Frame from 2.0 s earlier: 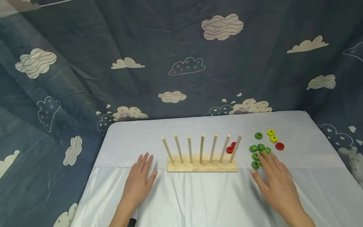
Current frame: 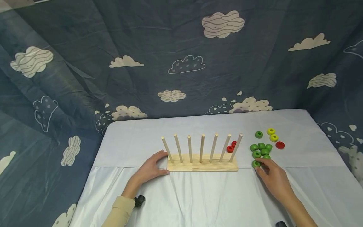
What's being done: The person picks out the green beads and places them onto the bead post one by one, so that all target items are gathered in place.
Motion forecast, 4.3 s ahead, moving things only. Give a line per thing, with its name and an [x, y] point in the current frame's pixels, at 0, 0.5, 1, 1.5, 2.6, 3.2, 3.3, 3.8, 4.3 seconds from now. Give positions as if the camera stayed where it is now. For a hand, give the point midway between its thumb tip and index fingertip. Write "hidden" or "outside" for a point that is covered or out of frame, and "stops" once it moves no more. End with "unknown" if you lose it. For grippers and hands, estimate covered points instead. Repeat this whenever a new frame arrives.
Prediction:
green bead: [256, 164] [256, 164] [256, 164] [256, 164] [264, 153] [262, 133] [261, 131] [253, 122] [237, 119]
right hand: [260, 164] [260, 164] [260, 164] [261, 164] [267, 152] [265, 134] [265, 132] [257, 124] [243, 122]

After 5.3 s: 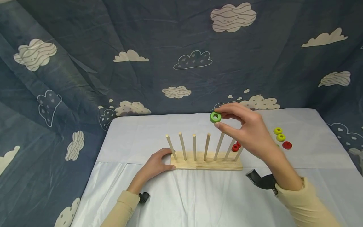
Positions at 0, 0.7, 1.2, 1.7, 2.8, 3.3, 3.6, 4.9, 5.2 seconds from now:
green bead: [216, 117] [193, 121] [181, 123] [173, 126] [167, 133] [167, 137] [167, 137] [176, 159] [176, 159]
right hand: [221, 120] [198, 123] [187, 125] [178, 128] [173, 135] [173, 138] [173, 138] [191, 159] [199, 167]

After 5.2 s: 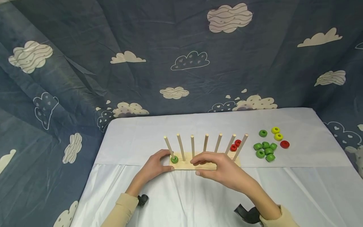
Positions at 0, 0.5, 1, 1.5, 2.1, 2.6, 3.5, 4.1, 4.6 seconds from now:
green bead: [270, 158] [270, 158] [270, 158] [270, 158] [270, 158] [270, 157] [273, 158] [267, 151] [265, 148]
right hand: [198, 167] [217, 172] [239, 173] [259, 172] [279, 162] [276, 157] [277, 158] [271, 151] [269, 148]

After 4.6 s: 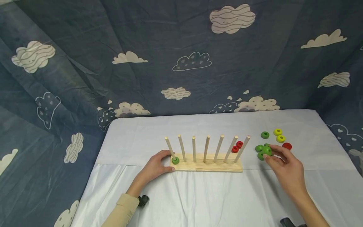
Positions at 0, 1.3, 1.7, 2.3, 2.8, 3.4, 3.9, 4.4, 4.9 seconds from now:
green bead: [267, 151] [264, 134] [262, 130] [250, 126] [237, 124] [218, 124] [206, 124] [193, 125] [181, 128]
right hand: [271, 150] [269, 135] [266, 130] [254, 127] [242, 126] [224, 127] [211, 128] [197, 127] [185, 131]

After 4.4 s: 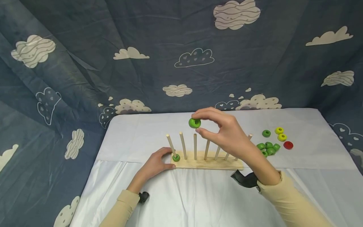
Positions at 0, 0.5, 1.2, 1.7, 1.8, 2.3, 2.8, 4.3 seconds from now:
green bead: [195, 123] [182, 126] [168, 130] [167, 134] [167, 134] [168, 136] [175, 156] [175, 156]
right hand: [199, 125] [187, 129] [174, 133] [172, 136] [172, 136] [173, 139] [175, 134] [204, 166]

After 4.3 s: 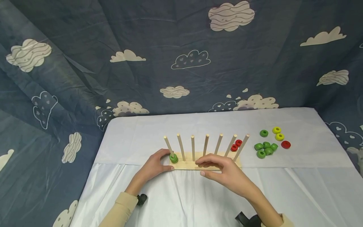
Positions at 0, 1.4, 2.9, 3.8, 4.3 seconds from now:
green bead: [261, 154] [261, 154] [259, 153] [259, 150] [261, 140]
right hand: [202, 167] [260, 166] [264, 154] [264, 149] [266, 139]

